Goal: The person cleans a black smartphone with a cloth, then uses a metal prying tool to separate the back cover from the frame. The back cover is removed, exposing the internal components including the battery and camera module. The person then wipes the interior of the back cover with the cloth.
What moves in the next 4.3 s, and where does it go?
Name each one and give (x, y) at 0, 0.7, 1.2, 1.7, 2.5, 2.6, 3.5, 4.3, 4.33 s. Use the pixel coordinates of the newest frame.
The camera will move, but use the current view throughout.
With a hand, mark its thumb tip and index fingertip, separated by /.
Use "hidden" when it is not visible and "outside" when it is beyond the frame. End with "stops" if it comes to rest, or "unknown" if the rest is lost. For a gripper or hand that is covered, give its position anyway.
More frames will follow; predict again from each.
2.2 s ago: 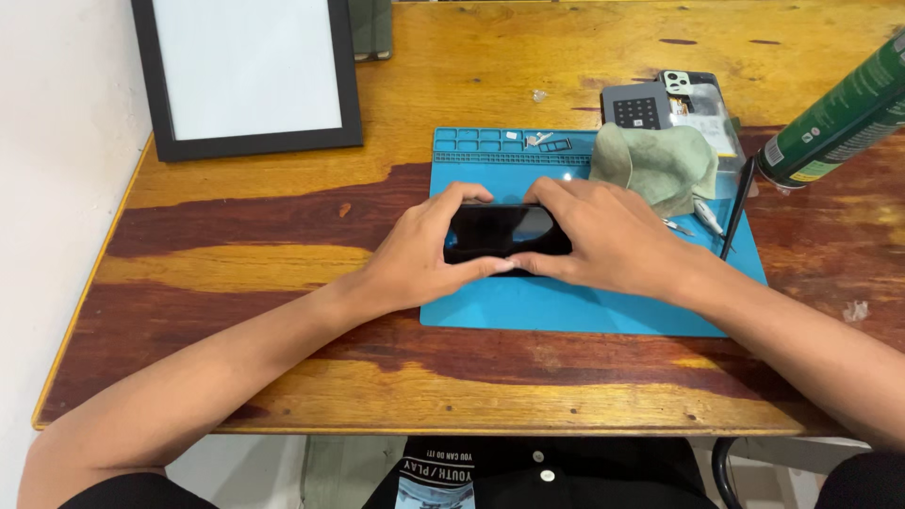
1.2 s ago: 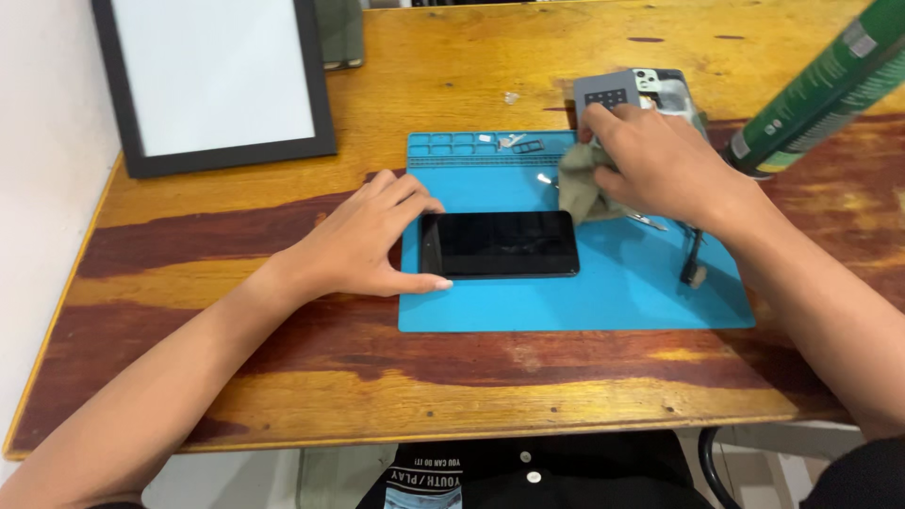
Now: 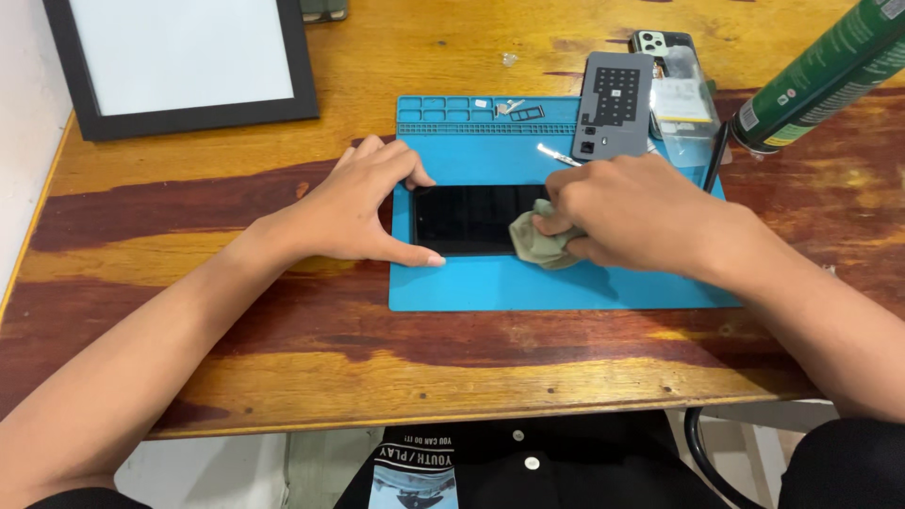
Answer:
black smartphone: (489, 221) (493, 217) (491, 215) (490, 214) (490, 215) (492, 216) (511, 215) (503, 254) (505, 255)
pale green cloth: (543, 238) (630, 140) (646, 138) stops
left hand: (429, 268)/(423, 191) (428, 269)/(427, 186) (429, 267)/(426, 182) (429, 265)/(425, 189) (429, 267)/(426, 193) (430, 268)/(427, 190) (437, 256)/(446, 168) (443, 261)/(423, 236) (444, 263)/(424, 237)
right hand: (570, 252)/(544, 224) (637, 162)/(629, 119) (589, 246)/(557, 150) (586, 243)/(560, 147) (581, 260)/(560, 151) (579, 259)/(558, 149) (580, 244)/(592, 187) (628, 185)/(605, 171) (617, 183)/(599, 168)

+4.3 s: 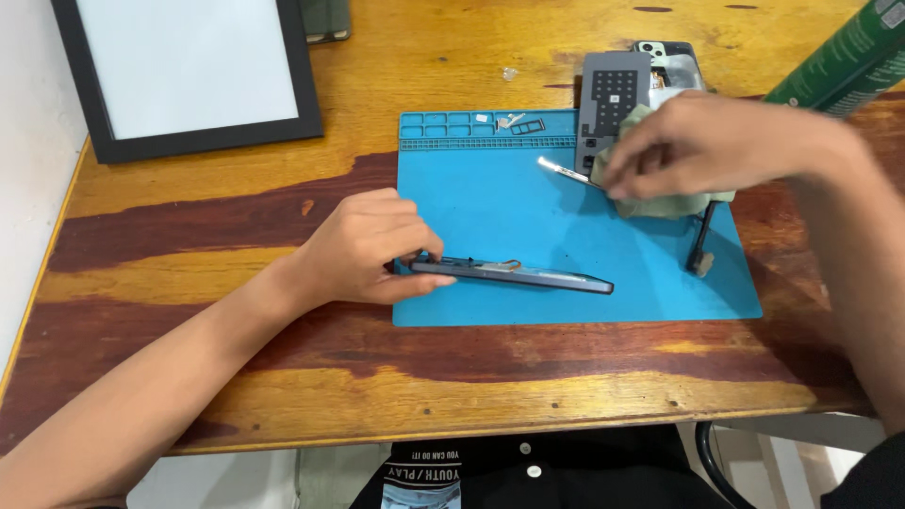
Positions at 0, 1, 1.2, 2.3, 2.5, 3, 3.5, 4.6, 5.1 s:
black smartphone: (509, 273) (507, 265) (499, 262) (497, 262) (495, 264) (496, 271) (494, 274) (488, 274) (472, 266)
metal prying tool: (577, 175) (611, 187) (534, 263) (524, 267) (542, 271) (528, 284) (526, 285) (494, 283) (498, 258)
left hand: (449, 282)/(428, 257) (452, 276)/(454, 247) (453, 280)/(455, 247) (456, 279)/(453, 256) (455, 279)/(452, 257) (454, 287)/(450, 263) (454, 293)/(451, 265) (457, 296)/(451, 265) (463, 286)/(453, 257)
right hand: (620, 196)/(603, 181) (587, 208)/(582, 181) (596, 278)/(562, 250) (585, 286)/(548, 253) (607, 288)/(571, 257) (626, 303)/(555, 265) (618, 304)/(548, 268) (585, 307)/(517, 268) (554, 307)/(484, 255)

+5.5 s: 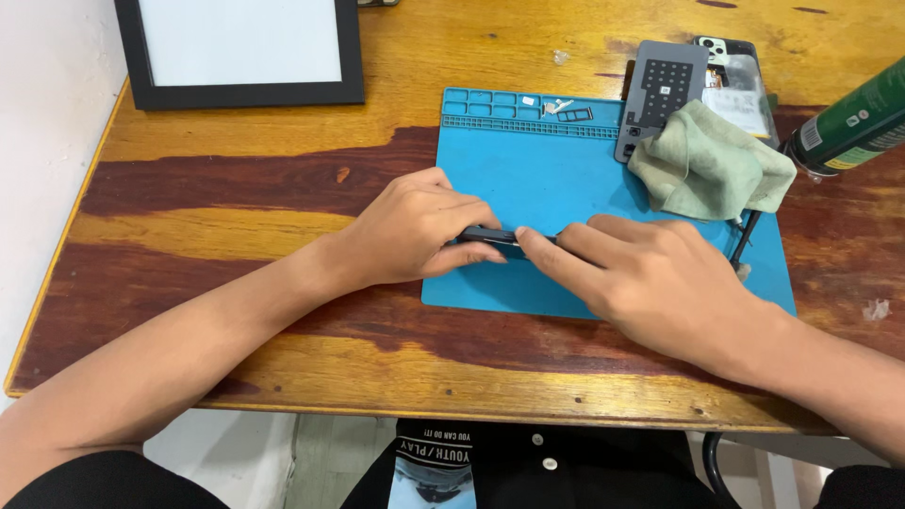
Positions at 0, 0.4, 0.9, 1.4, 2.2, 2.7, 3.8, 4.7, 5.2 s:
black smartphone: (506, 239) (511, 239) (515, 241) (545, 247) (555, 249) (552, 243) (531, 214) (524, 222) (524, 221)
metal prying tool: (549, 239) (559, 235) (533, 246) (638, 256) (705, 249) (750, 248) (677, 195) (661, 202) (642, 208)
left hand: (500, 266)/(485, 237) (499, 271)/(484, 236) (499, 268)/(489, 238) (501, 266)/(490, 238) (499, 263)/(489, 240) (498, 241)/(477, 231) (480, 245)/(474, 175) (470, 252)/(473, 174) (469, 253)/(479, 172)
right hand: (590, 279)/(530, 231) (591, 271)/(536, 230) (594, 270)/(549, 234) (665, 265)/(640, 249) (693, 268)/(673, 254) (738, 257)/(726, 247) (654, 214)/(642, 202) (657, 215)/(665, 212) (649, 214)/(639, 206)

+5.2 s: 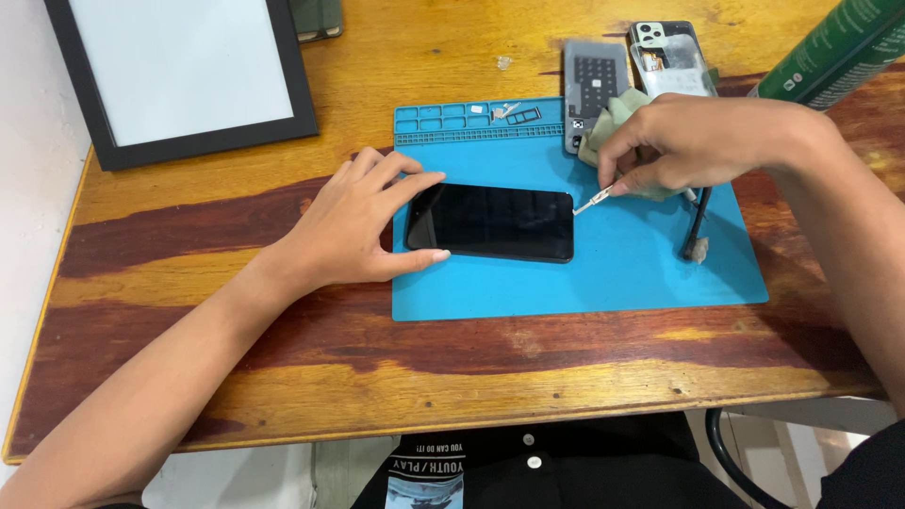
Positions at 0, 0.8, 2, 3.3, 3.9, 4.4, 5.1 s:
black smartphone: (489, 222) (490, 223) (490, 224) (481, 228) (483, 233) (482, 233) (476, 237)
metal prying tool: (608, 192) (600, 213) (601, 232) (677, 241) (612, 238) (645, 210) (613, 218)
left hand: (439, 261)/(439, 180) (442, 261)/(441, 183) (441, 266)/(433, 187) (440, 283)/(410, 210) (441, 280)/(414, 220) (443, 274)/(418, 219) (439, 284)/(416, 219)
right hand: (614, 197)/(606, 190) (605, 219)/(588, 213) (608, 239)/(595, 237) (625, 256)/(636, 251) (602, 260)/(591, 254) (630, 239)/(621, 234) (610, 237)/(603, 230)

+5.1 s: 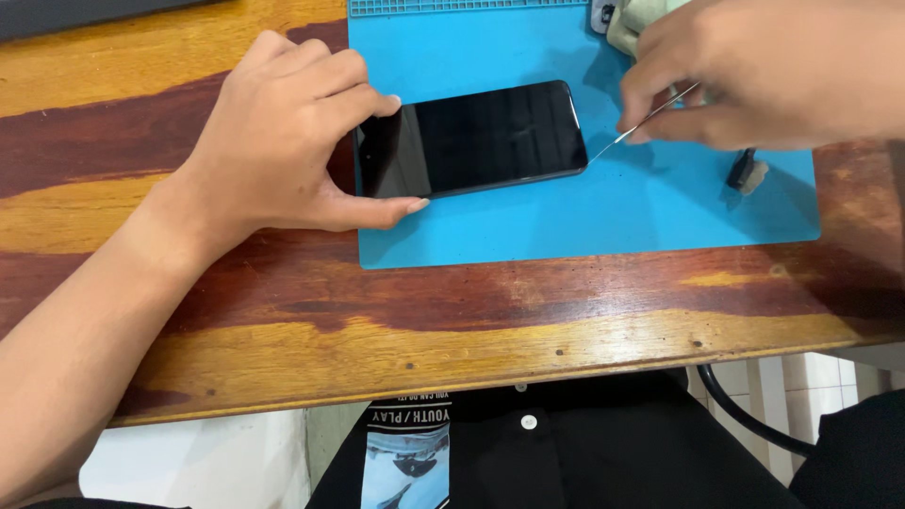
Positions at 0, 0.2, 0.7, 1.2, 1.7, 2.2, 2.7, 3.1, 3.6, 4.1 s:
black smartphone: (470, 141) (469, 143) (509, 137) stops
metal prying tool: (662, 109) (610, 167) (633, 150) (602, 168) (599, 173) (764, 46) (773, 43) (777, 62) (774, 66) (595, 184)
left hand: (417, 209)/(380, 113) (421, 205)/(399, 91) (532, 203)/(570, 122) (529, 192)/(576, 129) (529, 194)/(574, 133) stops
right hand: (654, 138)/(644, 125) (628, 168)/(613, 159) (622, 175)/(611, 153) (639, 169)/(609, 156) (634, 179)/(604, 163) (632, 179)/(600, 164) (637, 183)/(608, 165) (635, 184)/(610, 170) (618, 192)/(608, 172) (617, 188)/(605, 172)

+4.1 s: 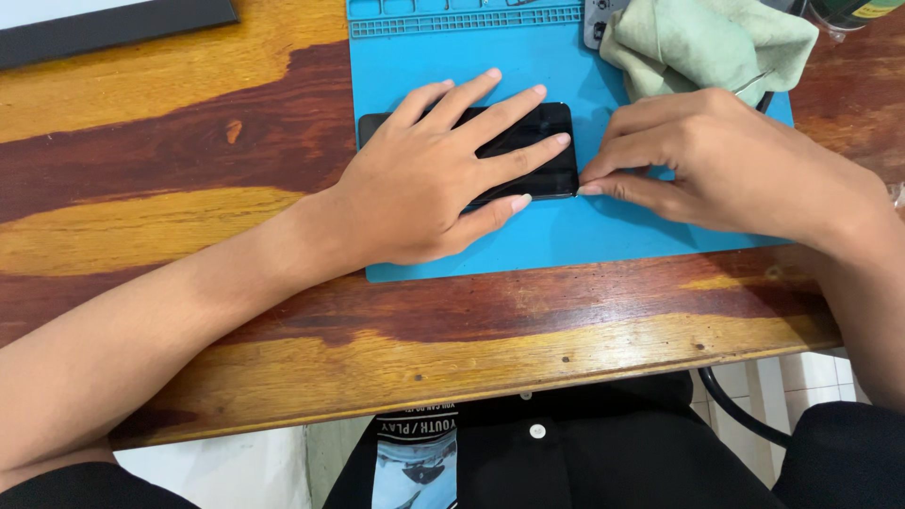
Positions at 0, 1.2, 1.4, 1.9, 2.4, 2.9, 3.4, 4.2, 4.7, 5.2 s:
black smartphone: (502, 151) (502, 151) (501, 151) (499, 149) (496, 153) (518, 163) (526, 185) (527, 170) (512, 179) (496, 171)
metal prying tool: (583, 192) (723, 143) (731, 143) (733, 130) (731, 132) (760, 119) (648, 173) (780, 187) (781, 198) (770, 227)
left hand: (521, 204)/(560, 147) (518, 205)/(557, 144) (517, 205)/(558, 144) (518, 203)/(558, 144) (516, 205)/(557, 146) (525, 220)/(573, 176) (530, 236)/(580, 193) (526, 234)/(574, 187) (518, 237)/(565, 197) (508, 230)/(551, 187)
right hand: (604, 196)/(592, 181) (586, 208)/(596, 188) (583, 203)/(605, 195) (596, 196)/(604, 179) (600, 190)/(597, 172) (610, 187)/(608, 165) (628, 190)/(616, 174) (606, 202)/(607, 181) (594, 206)/(599, 195) (587, 227)/(589, 216)

